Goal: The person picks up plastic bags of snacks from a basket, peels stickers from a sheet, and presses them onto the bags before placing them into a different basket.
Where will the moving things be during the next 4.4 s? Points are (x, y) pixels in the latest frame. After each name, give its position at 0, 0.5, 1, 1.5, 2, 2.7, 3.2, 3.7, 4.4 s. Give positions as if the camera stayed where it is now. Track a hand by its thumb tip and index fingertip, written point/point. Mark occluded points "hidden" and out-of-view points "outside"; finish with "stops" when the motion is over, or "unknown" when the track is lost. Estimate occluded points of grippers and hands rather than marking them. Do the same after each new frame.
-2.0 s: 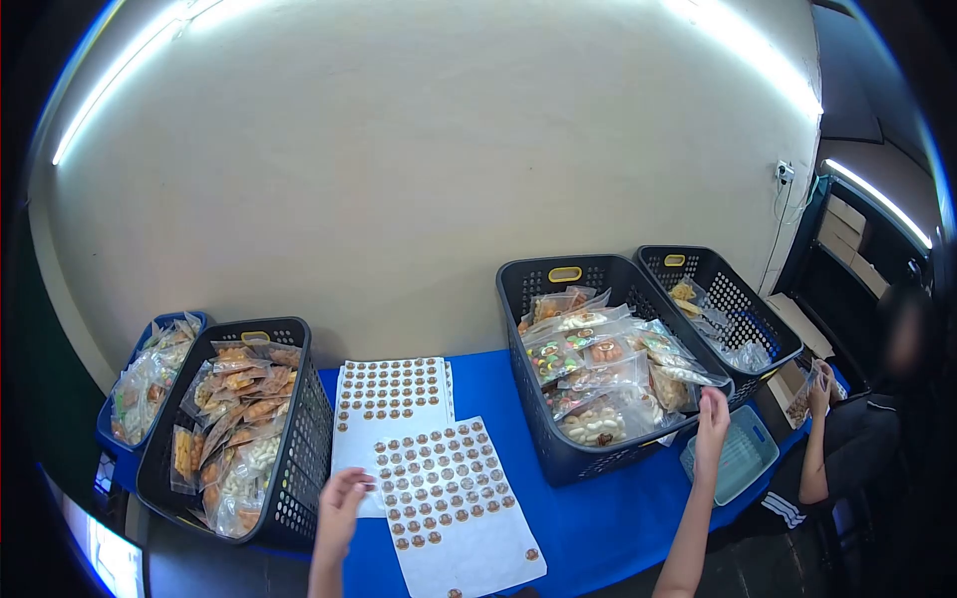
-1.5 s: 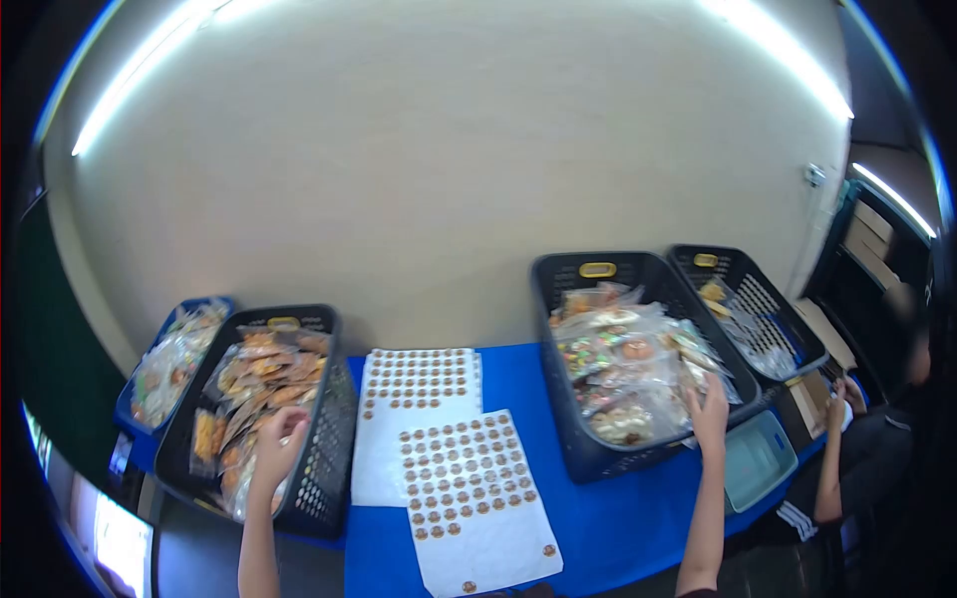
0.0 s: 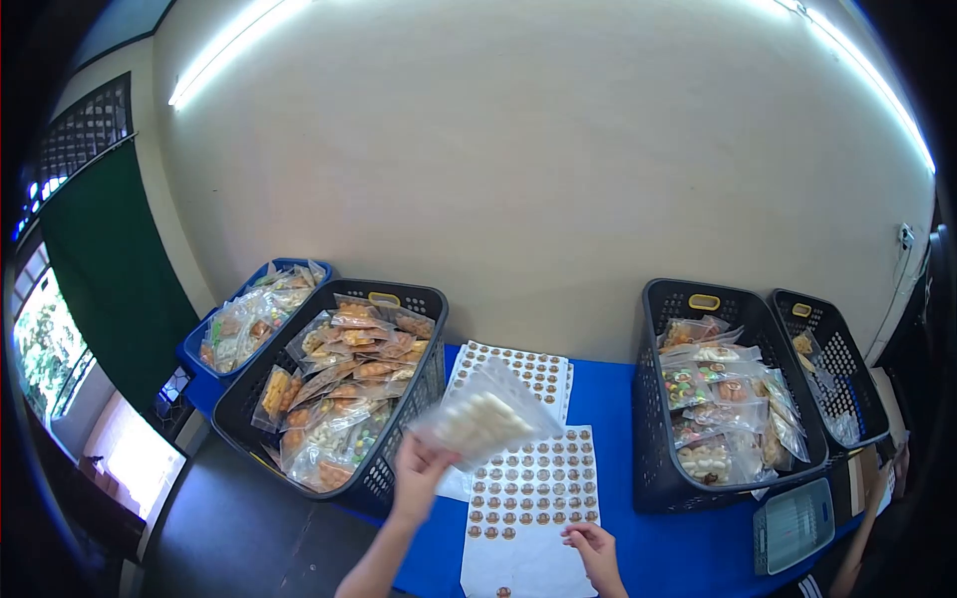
clear bag of white stick snacks: (484, 417) (535, 510) (439, 488) (434, 487) (437, 489) (446, 492) (454, 492) (459, 487) (470, 487)
round brown sticker: (508, 534) (508, 534) (508, 534) (508, 534) (508, 534) (508, 534) (508, 534) (517, 535) (528, 536)
left hand: (454, 454)/(435, 422) (500, 526)/(504, 510) (435, 501)/(433, 485) (429, 496)/(427, 483) (436, 499)/(432, 486) (446, 503)/(443, 491) (455, 503)/(451, 493) (462, 498)/(456, 487) (473, 498)/(468, 487)
right hand: (571, 535)/(567, 530) (544, 526)/(538, 513) (509, 540)/(517, 528) (509, 548)/(517, 531) (507, 550)/(514, 528) (508, 549)/(514, 529) (507, 543)/(513, 535) (506, 534)/(511, 531) (536, 533)/(530, 534)

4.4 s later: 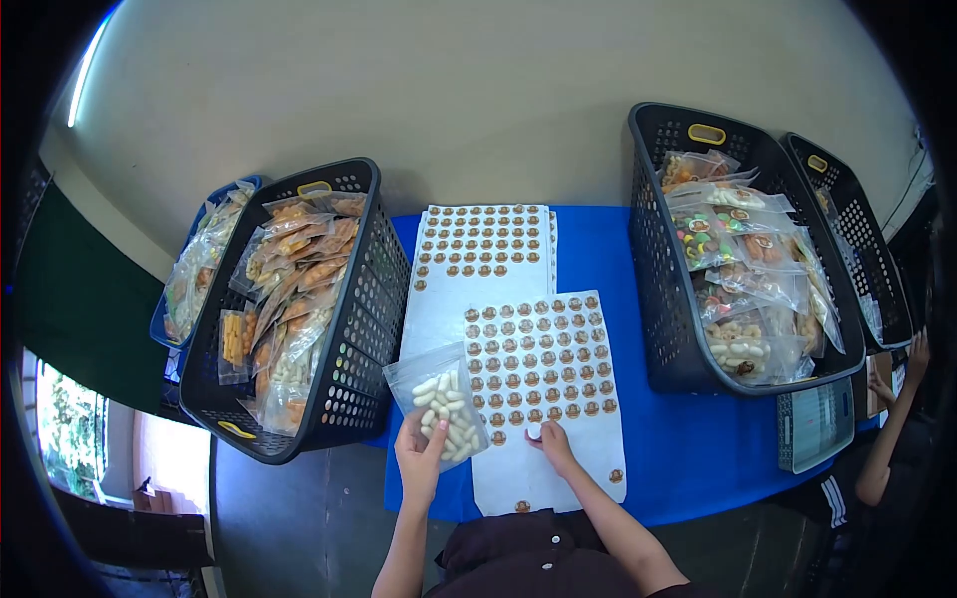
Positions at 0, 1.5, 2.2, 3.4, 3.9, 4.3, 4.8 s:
clear bag of white stick snacks: (438, 407) (557, 431) (546, 443) (555, 435) (564, 437) (576, 434) (558, 437)
round brown sticker: (534, 431) (560, 458) (549, 458) (554, 448) (562, 452) (572, 448) (556, 450)
left hand: (444, 422)/(436, 407) (537, 442)/(543, 418) (548, 465)/(538, 428) (545, 456)/(543, 420) (555, 476)/(549, 429) (570, 475)/(565, 433) (548, 458)/(547, 433)
right hand: (541, 427)/(535, 429) (578, 465)/(593, 436) (561, 468)/(585, 438) (560, 465)/(566, 423) (572, 454)/(577, 436) (579, 439)/(584, 421) (566, 452)/(568, 430)

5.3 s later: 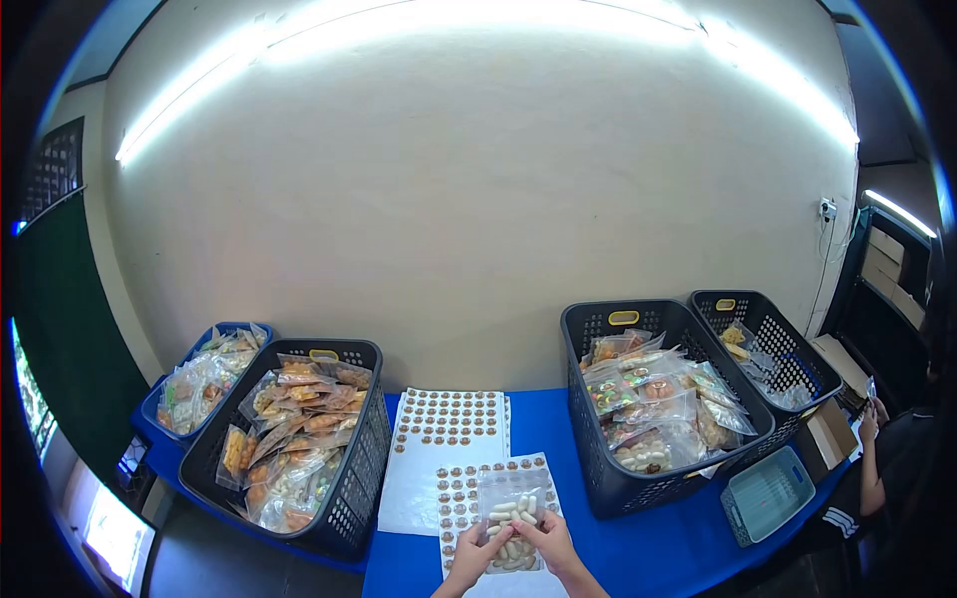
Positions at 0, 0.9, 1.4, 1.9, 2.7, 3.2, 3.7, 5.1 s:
clear bag of white stick snacks: (513, 519) (507, 516) (508, 515) (510, 511) (511, 511) (502, 515) (514, 510) (498, 545)
round brown sticker: (511, 526) (505, 522) (507, 522) (510, 517) (511, 518) (511, 518) (511, 519) (501, 555)

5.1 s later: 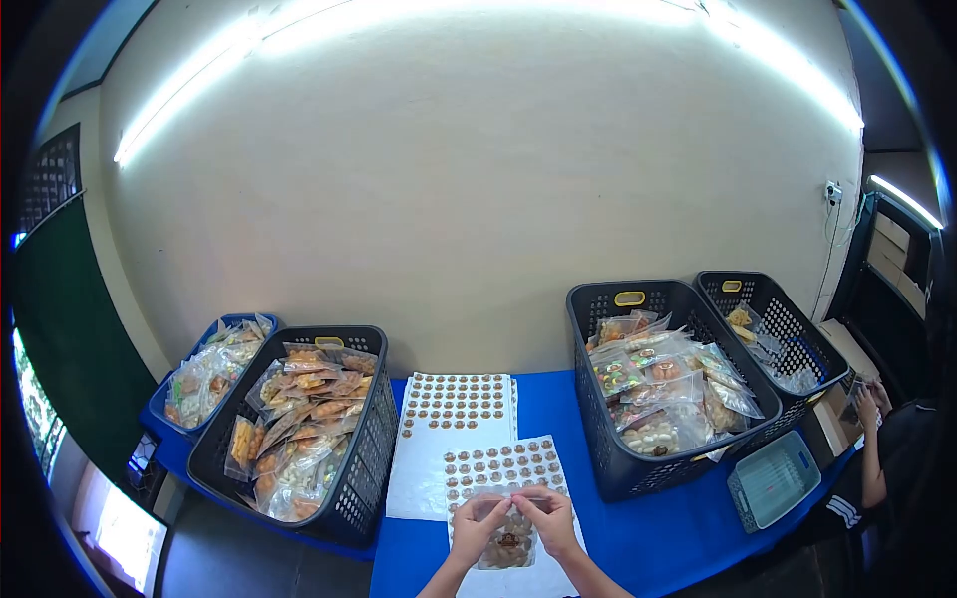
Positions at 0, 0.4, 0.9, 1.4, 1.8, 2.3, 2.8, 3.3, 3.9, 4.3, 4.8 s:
clear bag of white stick snacks: (504, 529) (508, 522) (511, 517) (512, 508) (513, 494) (517, 531) (511, 516) (524, 508) (484, 471) (511, 502) (490, 507)
round brown sticker: (507, 540) (508, 529) (512, 526) (512, 519) hidden hidden hidden hidden (487, 477) (490, 493) (492, 511)
left hand: (506, 503)/(508, 501) (496, 493)/(494, 491) (490, 488)/(491, 486) (484, 485)/(490, 479) (525, 505)/(518, 478) (521, 503)/(522, 503) (490, 504)/(492, 500) (494, 505)/(494, 485) (469, 492)/(477, 484) (494, 509)/(506, 511) (492, 510)/(500, 506)
right hand: (517, 501)/(514, 496) (512, 491)/(513, 487) (535, 488)/(534, 486) (541, 488)/(533, 486) (521, 511)/(518, 495) (530, 504)/(527, 498) (543, 499)/(541, 496) (554, 484)/(550, 486) (539, 489)/(541, 477) (539, 509)/(535, 528) (526, 523)/(517, 533)

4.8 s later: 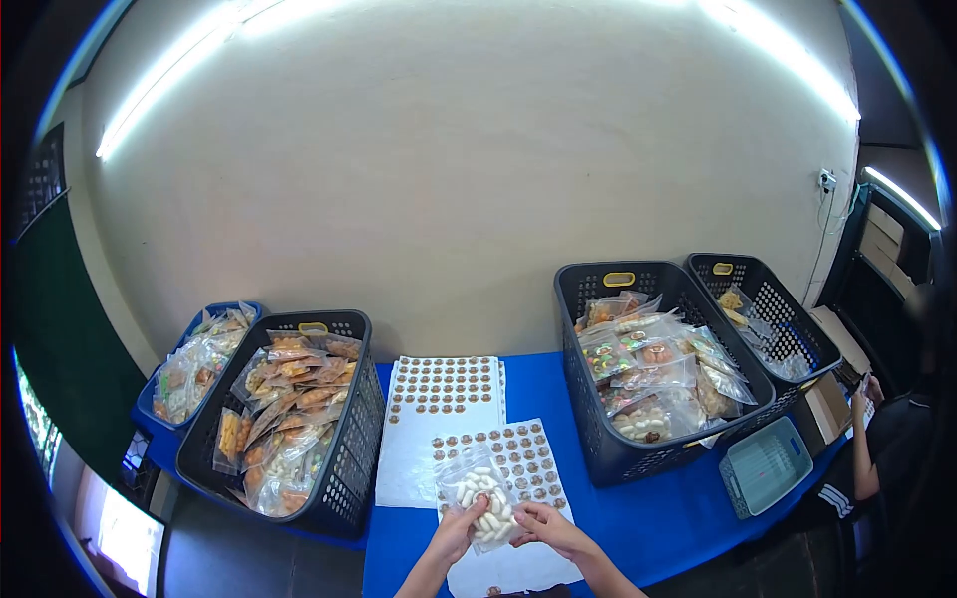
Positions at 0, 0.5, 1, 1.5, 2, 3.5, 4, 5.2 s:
clear bag of white stick snacks: (478, 498) (684, 352) (711, 355) stops
clear bag of round orange snacks: hidden hidden hidden hidden hidden (362, 500) (388, 489) (448, 483)
round brown sticker: (464, 536) (464, 536) (464, 536) (464, 536) (464, 536) (464, 536) hidden (530, 477)
left hand: (481, 500)/(489, 495) (472, 502)/(479, 492) (325, 444)/(325, 430) (300, 465)/(290, 455) (301, 433)/(284, 422) (363, 515)/(365, 502) (392, 507)/(395, 496) (443, 502)/(449, 494)
right hand: (516, 513)/(507, 523) (695, 390)/(685, 383) (639, 463)/(631, 462) (620, 479)/(614, 479) (613, 482)/(607, 481) (468, 553)/(472, 533) (471, 552)/(470, 530) (540, 476)/(535, 470)

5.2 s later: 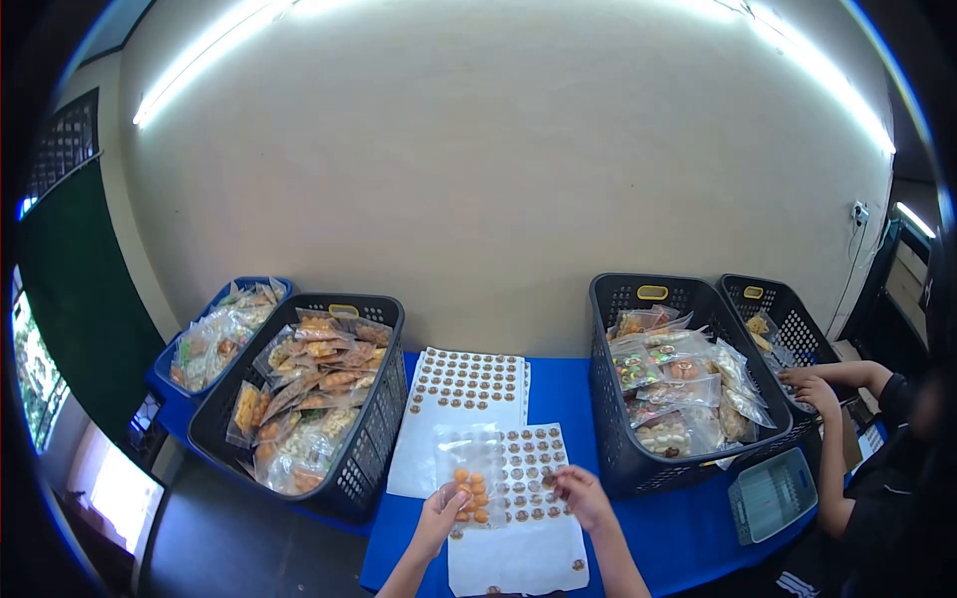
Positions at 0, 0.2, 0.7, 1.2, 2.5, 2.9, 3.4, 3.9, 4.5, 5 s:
clear bag of round orange snacks: (468, 478) (505, 472) (528, 491) (528, 495) (534, 510) (500, 504) (480, 500) (498, 513) (500, 506) (525, 515)
round brown sticker: (550, 480) (548, 485) (533, 503) (528, 505) (537, 525) (499, 519) (473, 508) (485, 519) (487, 513) (518, 526)
left hand: (461, 496)/(467, 489) (498, 488)/(505, 480) (519, 507)/(526, 498) (521, 514)/(524, 501) (523, 521)/(528, 522) (491, 519)/(497, 506) (470, 507)/(479, 501) (489, 530)/(499, 514) (490, 526)/(498, 508) (513, 519)/(519, 517)
right hand: (560, 480)/(555, 474) (559, 485)/(552, 474) (546, 502)/(553, 478) (552, 493)/(572, 469) (549, 521)/(542, 519) (508, 522)/(508, 516) (475, 514)/(480, 509) (501, 523)/(498, 520) (500, 513)/(499, 512) (529, 524)/(527, 522)

